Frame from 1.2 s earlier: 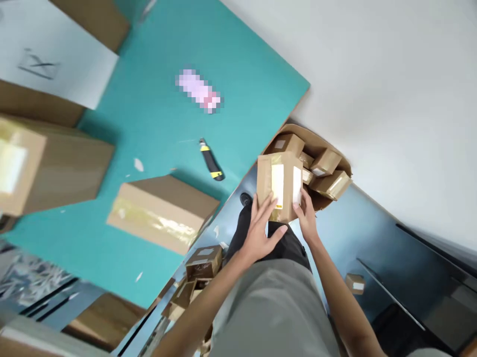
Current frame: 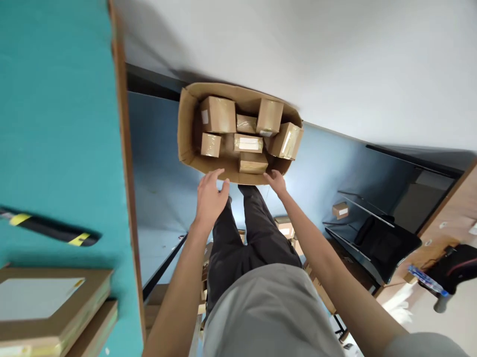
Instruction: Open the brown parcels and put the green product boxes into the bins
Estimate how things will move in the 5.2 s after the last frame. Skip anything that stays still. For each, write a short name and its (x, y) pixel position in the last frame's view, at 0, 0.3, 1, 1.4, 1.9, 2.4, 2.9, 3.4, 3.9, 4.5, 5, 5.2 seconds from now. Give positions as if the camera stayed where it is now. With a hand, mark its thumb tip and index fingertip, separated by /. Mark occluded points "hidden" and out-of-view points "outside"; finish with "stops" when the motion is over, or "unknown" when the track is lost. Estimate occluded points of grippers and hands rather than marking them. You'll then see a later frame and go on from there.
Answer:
small brown taped parcel with narrow labels: (286, 141) (285, 140) (280, 162) (234, 177) (54, 316) outside outside outside outside outside outside outside
medium brown parcel with two white labels: (52, 307) (52, 307) (52, 307) (52, 307) (52, 307) (52, 307) outside outside hidden hidden hidden hidden
large brown parcel with yellow tape: (93, 332) (93, 332) (93, 332) (93, 332) (93, 332) outside outside outside outside hidden hidden hidden
left hand: (226, 180)/(225, 171) (254, 157)/(253, 151) (258, 179)/(257, 176) (234, 203)/(230, 193) (117, 348)/(101, 321) outside outside outside outside outside outside outside
right hand: (263, 172)/(270, 171) (278, 153)/(298, 152) (279, 174)/(292, 165) (251, 207)/(256, 173) (134, 308)/(78, 280) (35, 329)/outside outside outside outside outside outside outside

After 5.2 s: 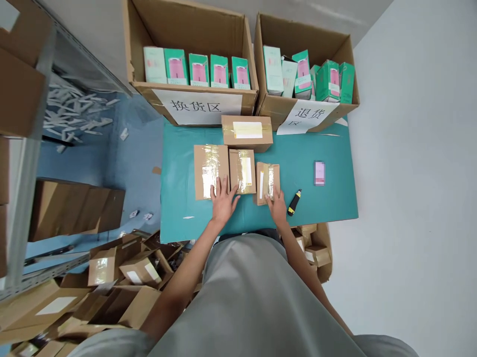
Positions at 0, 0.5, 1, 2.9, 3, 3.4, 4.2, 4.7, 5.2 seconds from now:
small brown taped parcel with narrow labels: (268, 183) (266, 206) (267, 206) (269, 206) (265, 204) (239, 206) (239, 211) (239, 208) (239, 214)
long brown parcel with taped-over white label: (247, 132) (247, 132) (256, 133) (264, 142) stops
left hand: (239, 195)/(240, 186) (238, 184)/(237, 174) unknown
right hand: (267, 195)/(273, 187) (273, 190)/(280, 181) (273, 142)/(276, 140) (267, 224)/(264, 227) (264, 221)/(263, 222) (249, 216)/(254, 203) (259, 215)/(257, 211) (258, 219)/(258, 216) (263, 212)/(260, 211)

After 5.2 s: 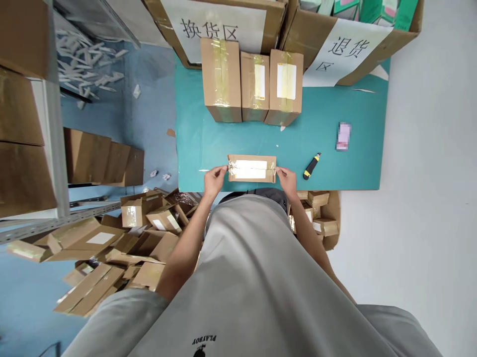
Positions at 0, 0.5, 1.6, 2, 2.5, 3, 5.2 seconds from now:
small brown taped parcel with narrow labels: (252, 169) (252, 168) (253, 165) (252, 171) (251, 166) (250, 167) (259, 159)
left hand: (226, 167)/(228, 167) (235, 181)/(234, 173) (231, 170)/(231, 167) (225, 171)/(229, 172) (235, 178)/(233, 174) (226, 171)/(229, 175) (246, 160)/(245, 161)
right hand: (277, 168)/(273, 169) (266, 179)/(267, 175) (275, 169)/(273, 170) (277, 173)/(274, 177) (270, 176)/(270, 173) (273, 174)/(270, 178) (284, 160)/(280, 164)

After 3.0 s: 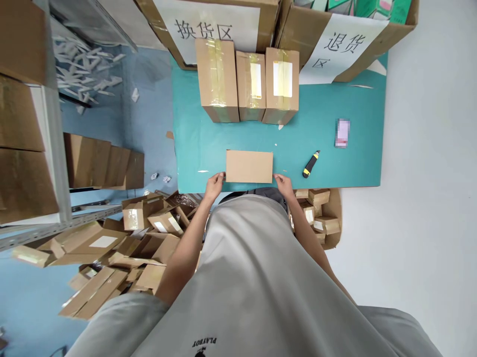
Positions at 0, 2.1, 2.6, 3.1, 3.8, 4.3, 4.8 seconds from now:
small brown taped parcel with narrow labels: (249, 167) (258, 158) (235, 164) (233, 163) (257, 149) (253, 157) (251, 140)
left hand: (225, 171)/(228, 175) (244, 159)/(243, 161) (211, 171)/(214, 173) unknown
right hand: (272, 173)/(269, 177) (282, 159)/(278, 163) (228, 169)/(230, 169) (220, 171)/(223, 167) (279, 167)/(279, 164) (276, 164)/(275, 163) (275, 133)/(271, 138)

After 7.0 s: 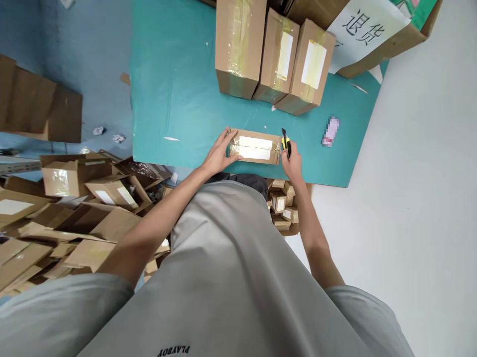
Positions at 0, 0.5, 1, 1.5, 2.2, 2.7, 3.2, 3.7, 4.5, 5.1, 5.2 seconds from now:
small brown taped parcel with narrow labels: (255, 148) (255, 145) (251, 147) (256, 146) (241, 146) (263, 140) (269, 139) stops
black and yellow utility knife: (287, 146) (248, 144) (253, 143) (300, 152) (279, 161) (300, 139) (294, 144) (263, 155) (261, 162) (294, 154) (302, 150)
left hand: (244, 159)/(235, 130) (240, 153)/(236, 132) (238, 153)/(235, 132) (238, 150)/(235, 132) (220, 143)/(212, 133) (249, 148)/(240, 128) (256, 131)/(252, 128) (256, 133)/(253, 130) (255, 134)/(257, 136) (254, 132)/(251, 132) (252, 130)/(250, 127)
right hand: (281, 148)/(279, 142) (244, 148)/(245, 143) (256, 145)/(253, 145) (294, 152)/(289, 151) (270, 151)/(270, 157) (286, 138)/(286, 138) (285, 149)/(277, 145) (265, 160)/(263, 149) (262, 167)/(264, 158) (288, 156)/(285, 149) (297, 147)/(291, 145)

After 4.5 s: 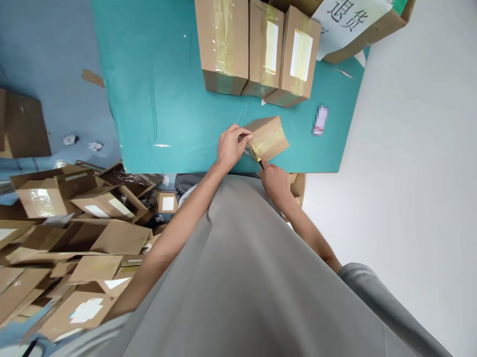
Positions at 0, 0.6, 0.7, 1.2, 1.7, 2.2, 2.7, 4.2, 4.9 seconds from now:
small brown taped parcel with narrow labels: (267, 139) (264, 138) (266, 138) (263, 142) (261, 143) (252, 146) (250, 147) (258, 147) (254, 146)
black and yellow utility knife: (259, 162) (287, 150) (292, 144) (281, 152) (280, 150) (271, 159) (270, 161) (284, 164) (276, 155)
left hand: (251, 134)/(252, 135) (250, 132)/(246, 132) (247, 131)/(244, 127) (274, 150)/(275, 137) (272, 149)/(273, 137) (253, 156)/(252, 142) (253, 160)/(250, 141) (268, 165)/(264, 143) (269, 165)/(262, 142)
right hand: (261, 166)/(261, 156) (285, 153)/(281, 146) (292, 142)/(285, 140) (282, 153)/(277, 146) (282, 154)/(278, 144) (274, 161)/(268, 150) (272, 163)/(265, 153) (285, 166)/(278, 165) (280, 161)/(277, 149)

